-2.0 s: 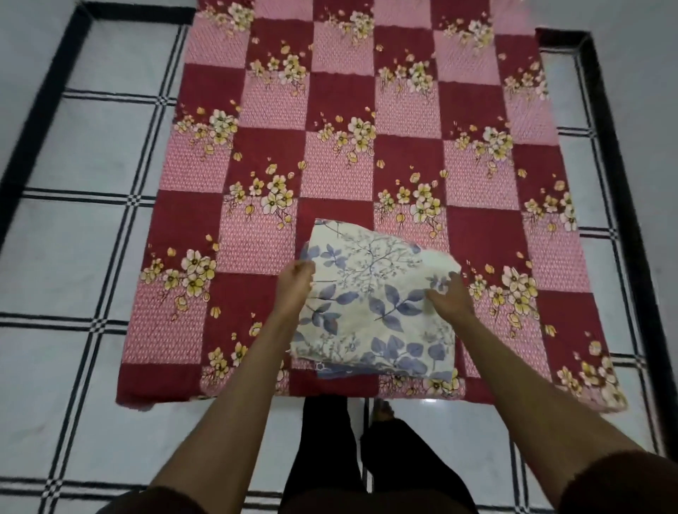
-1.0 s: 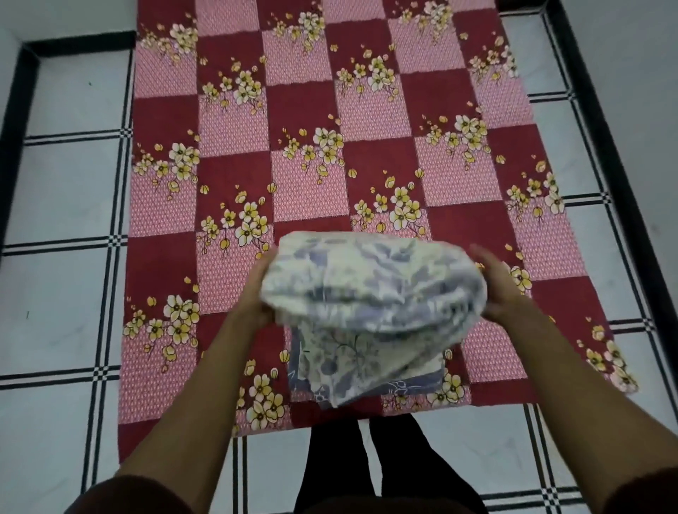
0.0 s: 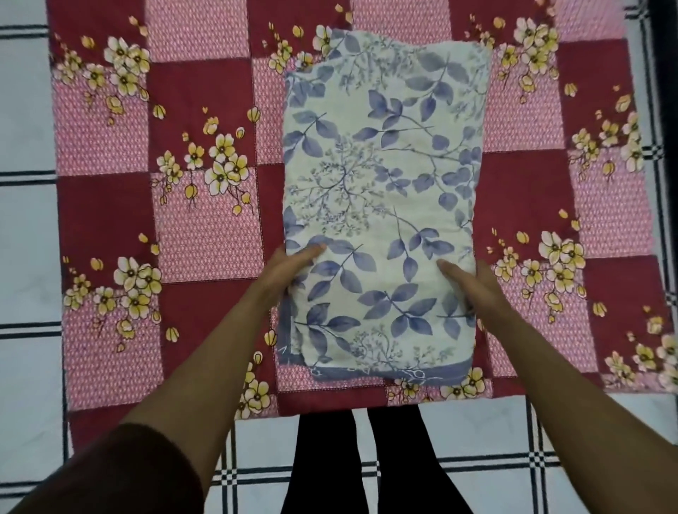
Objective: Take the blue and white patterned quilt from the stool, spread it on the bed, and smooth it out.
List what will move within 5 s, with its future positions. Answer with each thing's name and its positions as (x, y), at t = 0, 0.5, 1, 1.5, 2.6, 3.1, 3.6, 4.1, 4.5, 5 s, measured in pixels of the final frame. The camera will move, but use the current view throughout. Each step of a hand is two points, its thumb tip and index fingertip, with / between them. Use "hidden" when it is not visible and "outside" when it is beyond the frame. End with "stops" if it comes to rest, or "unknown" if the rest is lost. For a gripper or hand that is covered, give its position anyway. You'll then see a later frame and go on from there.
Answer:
blue and white leaf-patterned quilt: (381, 210) (384, 250) (381, 250) (380, 243) (460, 254) (491, 245) (475, 237) (507, 242) (539, 254) (493, 287)
left hand: (323, 244)/(317, 242) (322, 285)/(326, 281) (310, 288)/(303, 285) (331, 288)/(315, 268) outside/(667, 255) (376, 291)/(330, 282) (332, 278)/(324, 273) (395, 287)/(383, 287) (413, 290)/(413, 314) (339, 375)/(321, 395)
right hand: (442, 262)/(448, 253) (462, 292)/(461, 277) (460, 316)/(464, 303) (419, 258)/(424, 236) outside (484, 256)/(489, 240) (410, 270)/(435, 244) (336, 222)/(380, 167) (355, 216)/(359, 193) (352, 298)/(345, 285)

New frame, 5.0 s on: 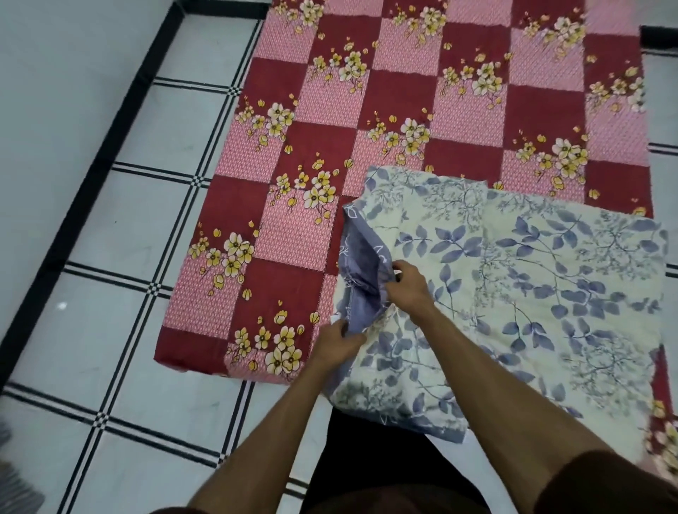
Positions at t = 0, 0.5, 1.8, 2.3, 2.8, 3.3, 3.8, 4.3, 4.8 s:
blue and white leaf-patterned quilt: (493, 307) (491, 301) (516, 273) (485, 255) (358, 255) (291, 241) (377, 293) (377, 293) (386, 284)
left hand: (363, 338)/(346, 349) (377, 326)/(341, 307) (483, 324)/(480, 298) (358, 266)/(364, 257) (115, 277)/(121, 288) outside/(0, 292) (112, 292)/(118, 299) (307, 330)/(297, 345) (377, 309)/(378, 300)
right hand: (387, 286)/(384, 277) (383, 284)/(381, 275) (459, 274)/(457, 245) (376, 197)/(381, 175) (115, 222)/(104, 211) outside/(25, 220) (198, 268)/(200, 267) (386, 349)/(392, 342) (383, 325)/(410, 317)

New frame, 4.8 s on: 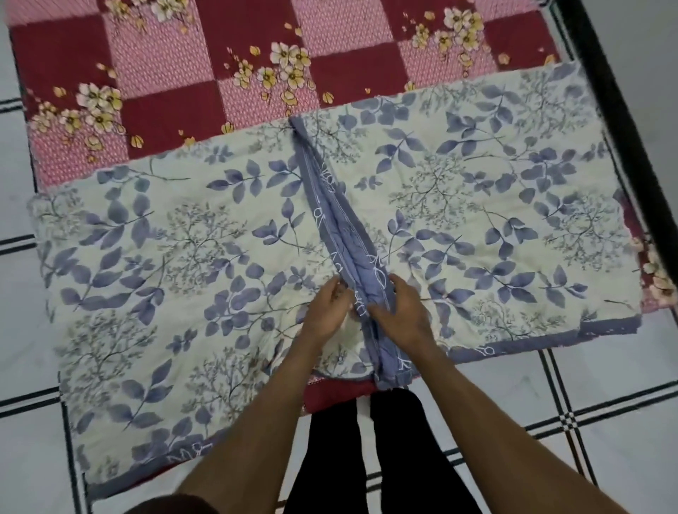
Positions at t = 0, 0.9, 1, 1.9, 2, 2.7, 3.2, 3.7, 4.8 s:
blue and white leaf-patterned quilt: (344, 254) (360, 240) (337, 257) (211, 280) (203, 275) (190, 284) (182, 291) (180, 295) outside
left hand: (350, 289)/(346, 277) (253, 318)/(259, 308) (230, 331)/(240, 321) (84, 420)/(115, 420) (79, 417)/(119, 423) (90, 435)/(112, 427) (39, 459)/(60, 441) outside unknown
right hand: (366, 305)/(389, 278) (278, 246)/(283, 212) (226, 270)/(233, 231) (160, 352)/(173, 317) (162, 353)/(172, 319) (171, 355)/(174, 318) (172, 353)/(176, 315) (152, 351)/(161, 312) unknown

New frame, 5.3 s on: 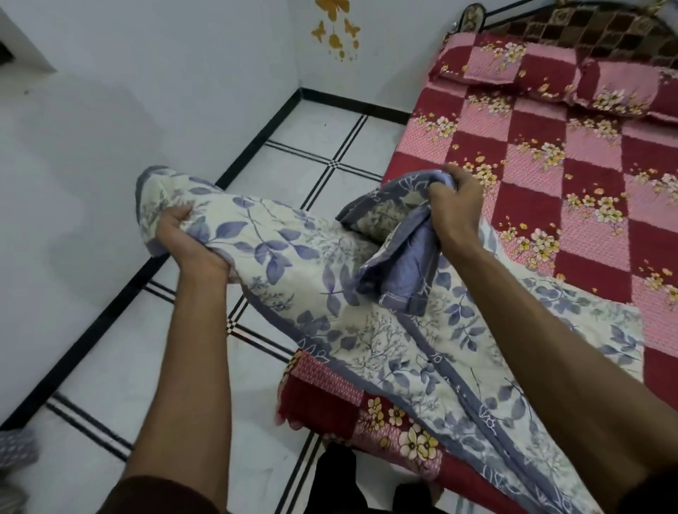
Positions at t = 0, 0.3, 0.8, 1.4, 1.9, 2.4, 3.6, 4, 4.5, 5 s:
blue and white leaf-patterned quilt: (424, 318) (420, 324) (445, 343) (547, 358) outside outside outside outside outside outside
right hand: (429, 186)/(438, 168) (418, 192)/(429, 171) (431, 220)/(442, 201) outside unknown

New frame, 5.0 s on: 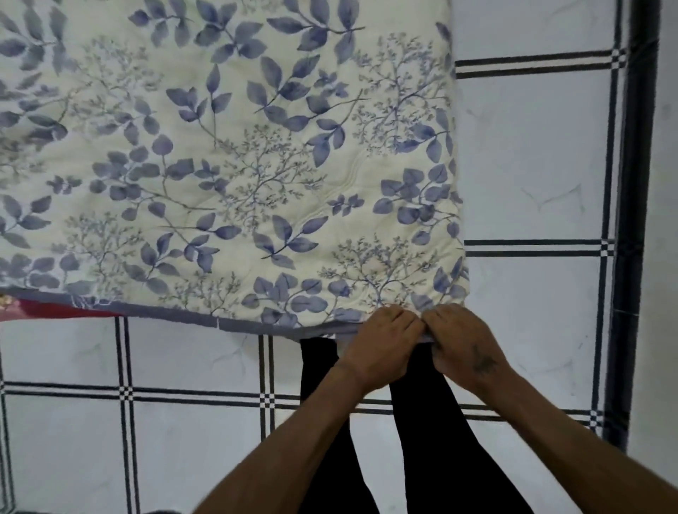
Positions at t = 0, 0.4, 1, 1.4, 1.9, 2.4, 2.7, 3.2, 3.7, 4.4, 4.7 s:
blue and white leaf-patterned quilt: (233, 164) (208, 176) (101, 193) (14, 189) outside outside outside outside outside outside outside
left hand: (408, 340)/(413, 331) (331, 311)/(338, 292) (73, 309)/(61, 309) outside outside outside outside outside outside outside outside
right hand: (428, 324)/(427, 322) (357, 306)/(365, 305) (143, 306)/(138, 296) (27, 272)/(37, 261) outside outside outside outside outside outside outside

